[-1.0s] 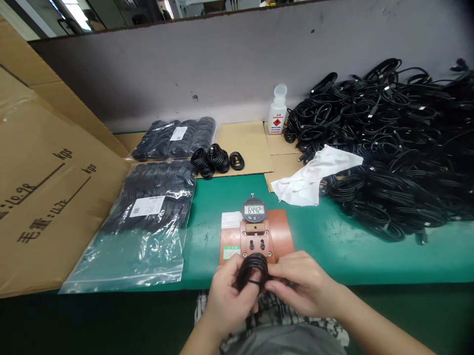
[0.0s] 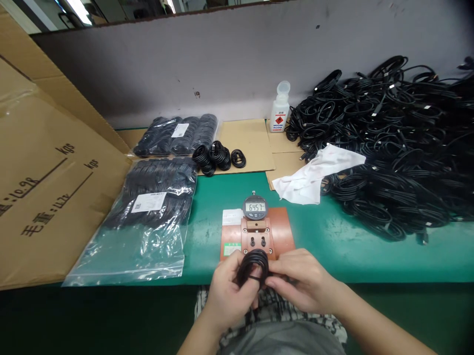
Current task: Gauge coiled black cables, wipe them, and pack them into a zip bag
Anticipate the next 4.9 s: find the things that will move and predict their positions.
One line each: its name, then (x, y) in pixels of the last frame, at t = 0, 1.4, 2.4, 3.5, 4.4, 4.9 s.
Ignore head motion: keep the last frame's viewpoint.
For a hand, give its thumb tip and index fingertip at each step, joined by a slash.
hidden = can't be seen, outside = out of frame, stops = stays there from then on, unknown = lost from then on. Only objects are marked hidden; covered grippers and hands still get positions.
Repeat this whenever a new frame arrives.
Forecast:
small coiled black cable: (253, 267) (255, 278) (255, 270) (260, 267) stops
left hand: (259, 266)/(249, 278) (255, 279)/(251, 290) (258, 270)/(252, 283) (268, 273)/(258, 277) (268, 273)/(255, 276) (268, 274)/(253, 277)
right hand: (270, 282)/(260, 275) (271, 288)/(263, 279) (271, 279)/(263, 274) (272, 280)/(268, 282) (272, 280)/(265, 282) (272, 278)/(263, 278)

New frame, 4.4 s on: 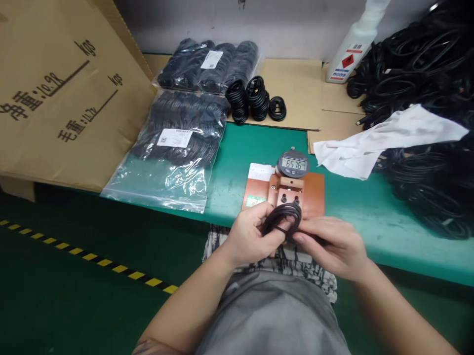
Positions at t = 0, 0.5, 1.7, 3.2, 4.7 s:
small coiled black cable: (282, 220) (281, 219) (290, 248) (321, 219) (280, 98)
stack of coiled black cables: (237, 102) (237, 102) (237, 102) (237, 102) (228, 95)
left hand: (293, 227)/(278, 227) (292, 228)/(275, 228) (295, 256)/(294, 234) (294, 251)/(300, 235) (246, 101)/(236, 88)
right hand: (296, 234)/(289, 234) (297, 232)/(288, 231) (295, 247)/(292, 235) (316, 242)/(310, 188) (284, 128)/(284, 129)

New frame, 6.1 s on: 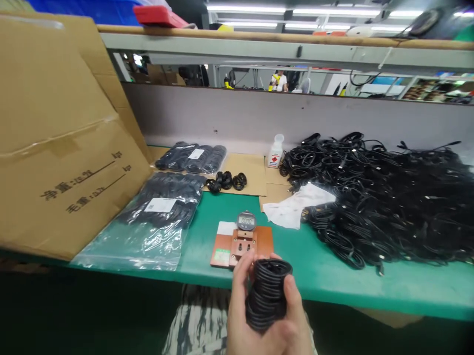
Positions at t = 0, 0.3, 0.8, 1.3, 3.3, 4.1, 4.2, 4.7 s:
stack of coiled black cables: (268, 294) (237, 302) (224, 345) (231, 344) (223, 322) (232, 318) (236, 319) (242, 320)
white wiping cloth: (298, 204) (298, 204) (298, 204) (298, 204) hidden (297, 332) (293, 319) (275, 322)
left hand: (285, 317)/(251, 257) (256, 301)/(241, 267) outside/(256, 324) outside/(250, 328) (258, 347)/(246, 309) (257, 350)/(246, 310) (261, 354)/(249, 312) (264, 352)/(252, 317)
right hand: (288, 272)/(270, 258) (267, 289)/(249, 271) outside/(237, 323) outside/(222, 341) unknown

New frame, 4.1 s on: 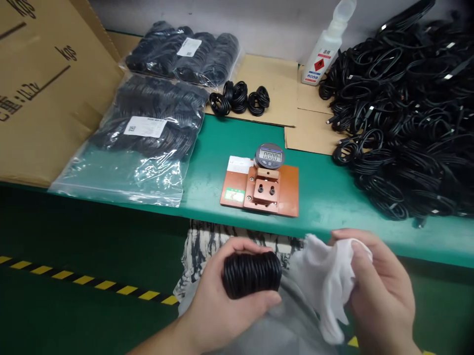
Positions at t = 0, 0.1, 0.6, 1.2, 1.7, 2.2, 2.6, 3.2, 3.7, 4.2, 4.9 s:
stack of coiled black cables: (252, 274) (256, 275) (261, 277) (260, 273) (261, 270) (254, 266) (256, 265) (264, 273) (262, 268) (252, 262) (262, 269)
white wiping cloth: (326, 281) (328, 273) (303, 273) (295, 270) (304, 248) (278, 260) (290, 257) (291, 244) (314, 236) (271, 249) (279, 253)
left hand: (275, 291)/(263, 255) (281, 296)/(268, 258) (283, 292)/(270, 262) (273, 278)/(270, 256) (274, 280)/(268, 254) (268, 273)/(265, 249) (269, 272)/(266, 246) (271, 279)/(272, 254) (275, 279)/(268, 251) (268, 269)/(263, 244) (277, 281)/(273, 256)
right hand: (351, 252)/(337, 246) (338, 258)/(326, 248) (276, 288)/(268, 255) (285, 269)/(269, 246) (309, 260)/(299, 227) (299, 282)/(277, 272) (294, 269)/(282, 253) (298, 243)/(298, 242) (329, 229)/(333, 231) (288, 268)/(274, 257) (293, 274)/(281, 270)

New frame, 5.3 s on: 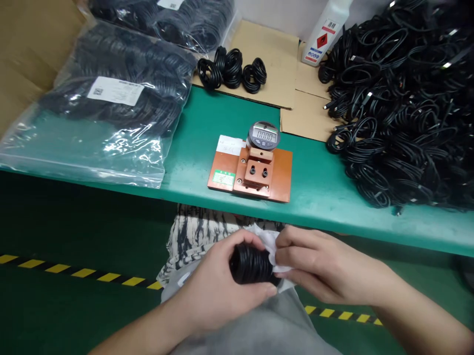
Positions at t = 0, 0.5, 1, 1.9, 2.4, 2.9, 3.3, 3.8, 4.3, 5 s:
stack of coiled black cables: (253, 264) (261, 264) (255, 260) (243, 252) (211, 211) (180, 170) (155, 137) (157, 141) (159, 141) (154, 139)
white wiping cloth: (273, 251) (308, 252) (281, 259) (348, 232) (366, 46) (348, 26) (337, 39) (329, 48) (328, 52) (323, 48)
left hand: (266, 281)/(264, 251) (270, 281)/(268, 252) (264, 272)/(267, 247) (257, 263)/(255, 236) unknown
right hand: (282, 271)/(272, 270) (319, 247)/(318, 255) (293, 297)/(283, 297) (370, 197)/(343, 198) outside outside outside/(341, 8) (337, 5)/(340, 14) (337, 9)/(341, 13) (331, 11)/outside

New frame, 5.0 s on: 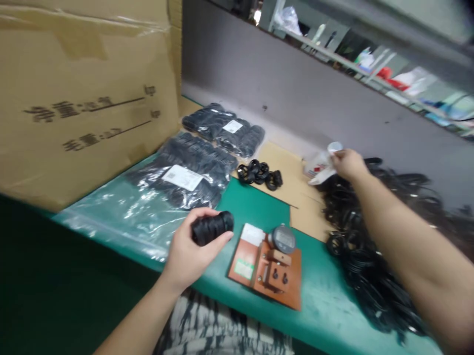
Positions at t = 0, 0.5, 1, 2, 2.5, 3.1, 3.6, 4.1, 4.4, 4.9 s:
stack of coiled black cables: (213, 227) (211, 224) (211, 222) (210, 221) (229, 266) outside outside outside outside outside
white wiping cloth: (324, 173) (332, 170) (342, 164) (343, 161) (387, 301) outside outside outside outside outside
right hand: (328, 158)/(332, 153) (334, 151)/(336, 147) (340, 144)/(343, 140) (355, 144)/(357, 141) (400, 258)/(391, 252) outside outside outside outside outside

